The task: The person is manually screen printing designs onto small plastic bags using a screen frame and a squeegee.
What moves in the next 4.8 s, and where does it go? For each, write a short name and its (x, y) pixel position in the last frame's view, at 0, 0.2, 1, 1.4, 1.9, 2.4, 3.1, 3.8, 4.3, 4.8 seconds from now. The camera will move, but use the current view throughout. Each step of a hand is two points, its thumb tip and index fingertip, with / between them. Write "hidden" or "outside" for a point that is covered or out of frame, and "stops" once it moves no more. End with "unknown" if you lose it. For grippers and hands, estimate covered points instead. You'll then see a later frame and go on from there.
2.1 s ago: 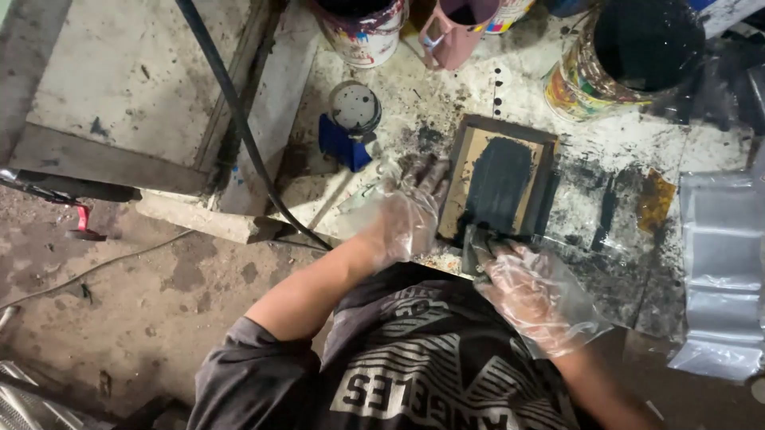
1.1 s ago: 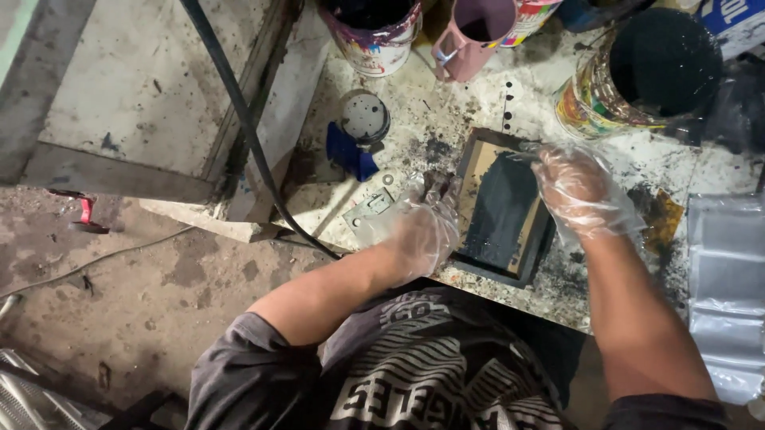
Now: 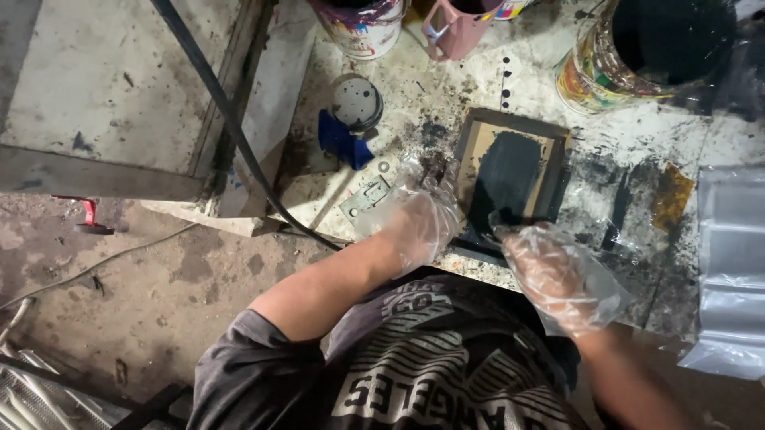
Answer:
small metal squeegee: (506, 228) (509, 231) (530, 131) (525, 153) (508, 219) (516, 209) (498, 238) (531, 151) (512, 219) (536, 159)
left hand: (442, 219)/(425, 214) (444, 216)/(423, 209) (437, 200)/(430, 200) (434, 197)/(434, 211) (433, 199)/(433, 210) (409, 225)/(412, 232) (439, 215)/(439, 216) (456, 218)/(441, 206) (445, 211)/(429, 215) (400, 238)/(424, 232)
right hand: (555, 243)/(518, 240) (566, 260)/(530, 240) (598, 178)/(565, 131) (574, 234)/(544, 175) (500, 280)/(492, 255) (606, 278)/(547, 214) (575, 266)/(524, 212) (616, 223)/(564, 155) (567, 241)/(526, 227) (609, 239)/(569, 167)

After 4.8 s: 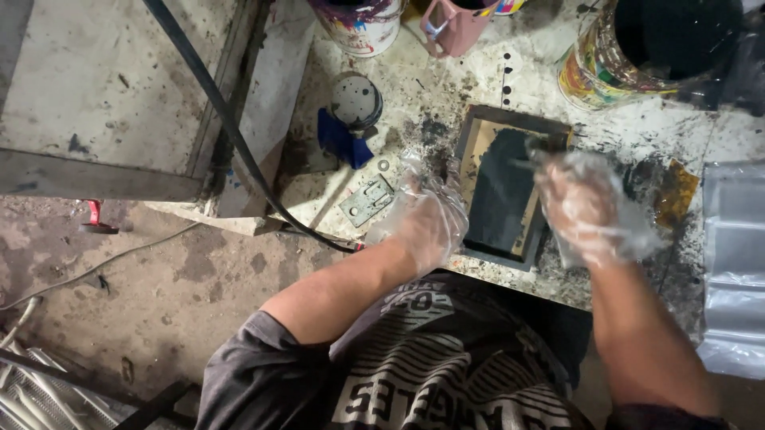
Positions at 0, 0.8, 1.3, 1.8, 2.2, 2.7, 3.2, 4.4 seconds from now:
small metal squeegee: (535, 155) (519, 183) (503, 235) (538, 162) (529, 157) (511, 222) (535, 190) (507, 235)
left hand: (400, 236)/(424, 229) (417, 232)/(442, 223) (421, 235)/(431, 233) (419, 233)/(439, 228) (406, 229)/(439, 222) (404, 235)/(432, 225) (409, 225)/(434, 224) (420, 234)/(436, 230)
right hand: (610, 236)/(569, 163) (563, 260)/(539, 212) (562, 345)/(535, 292) (594, 254)/(563, 199) (578, 232)/(543, 171) (574, 337)/(537, 270) (605, 302)/(563, 229) (579, 310)/(545, 259)

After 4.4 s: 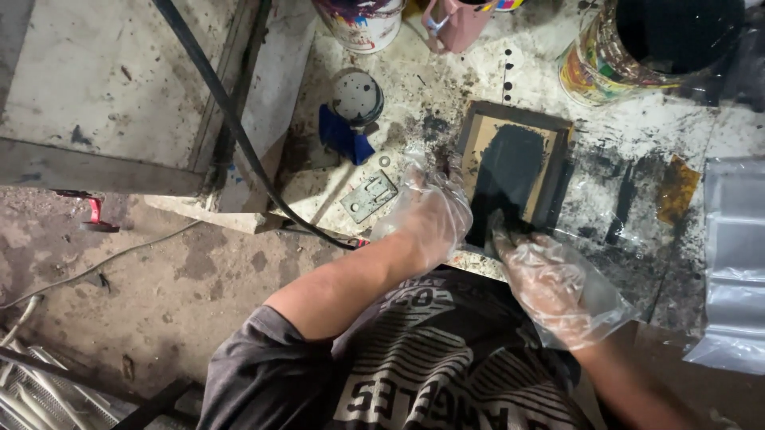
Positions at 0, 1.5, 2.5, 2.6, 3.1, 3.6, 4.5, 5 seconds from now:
wooden screen printing frame: (512, 180) (511, 182) (512, 178) (512, 178) (511, 185) (509, 189) (523, 199) (501, 187)
small metal squeegee: (506, 231) (511, 186) (519, 157) (513, 184) (499, 245) (509, 241) (500, 253) (500, 253)
left hand: (419, 232)/(436, 228) (414, 231)/(444, 220) (426, 226)/(443, 223) (419, 227)/(440, 222) (413, 212)/(416, 221) (447, 199)/(436, 213) (459, 176)/(436, 160) (444, 199)/(447, 182)
right hand: (577, 305)/(543, 255) (626, 216)/(569, 167) (574, 170)/(526, 139) (577, 188)/(533, 160) (522, 266)/(502, 233) (501, 262)/(496, 239) (655, 284)/(673, 286) (668, 286)/(647, 259)

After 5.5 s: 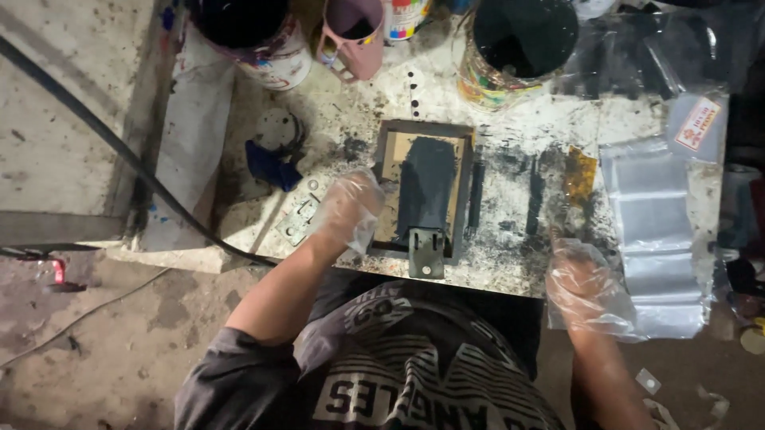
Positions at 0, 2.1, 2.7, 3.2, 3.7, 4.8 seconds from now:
wooden screen printing frame: (421, 191) (302, 166) (308, 156) stops
clear plastic bag strip with black print: (502, 191) (502, 191) (502, 191) (502, 191) (502, 191) (473, 203)
left hand: (357, 190)/(353, 190) (228, 152)/(213, 154) (240, 168)/(240, 166) (268, 154)/(250, 170) (278, 134)/(240, 146) (366, 166)/(367, 148)
right hand: (582, 255)/(581, 261) (580, 266)/(558, 247) (596, 288)/(554, 238) (606, 262)/(592, 254) (612, 208)/(589, 184) (612, 254)/(581, 196)

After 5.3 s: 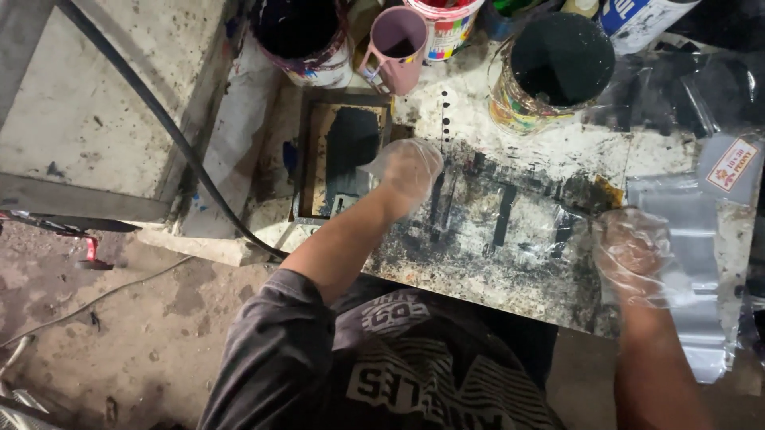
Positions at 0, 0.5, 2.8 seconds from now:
clear plastic bag strip with black print: (504, 213) (596, 172) outside
unprinted plastic bag strip: (684, 269) (684, 269) (702, 238)
left hand: (415, 171)/(413, 158) (450, 142)/(462, 135) (449, 224)/(496, 181)
right hand: (648, 258)/(605, 220) outside/(726, 169) (664, 292)/(682, 286)

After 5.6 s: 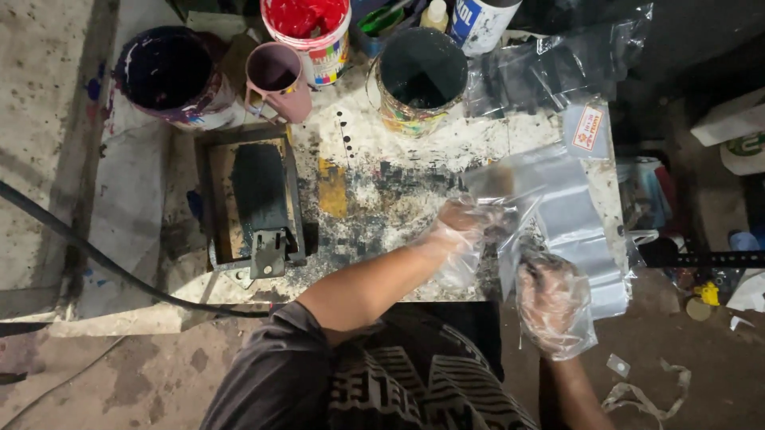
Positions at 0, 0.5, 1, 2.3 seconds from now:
unprinted plastic bag strip: (512, 215) (504, 244) (502, 237) (490, 233)
left hand: (478, 205)/(490, 208) (458, 249)/(502, 226) (498, 209)/(500, 211) (460, 216)/(478, 215)
right hand: (523, 276)/(530, 267) (553, 210)/(556, 205) (531, 223)/(536, 223) (543, 210)/(539, 211)

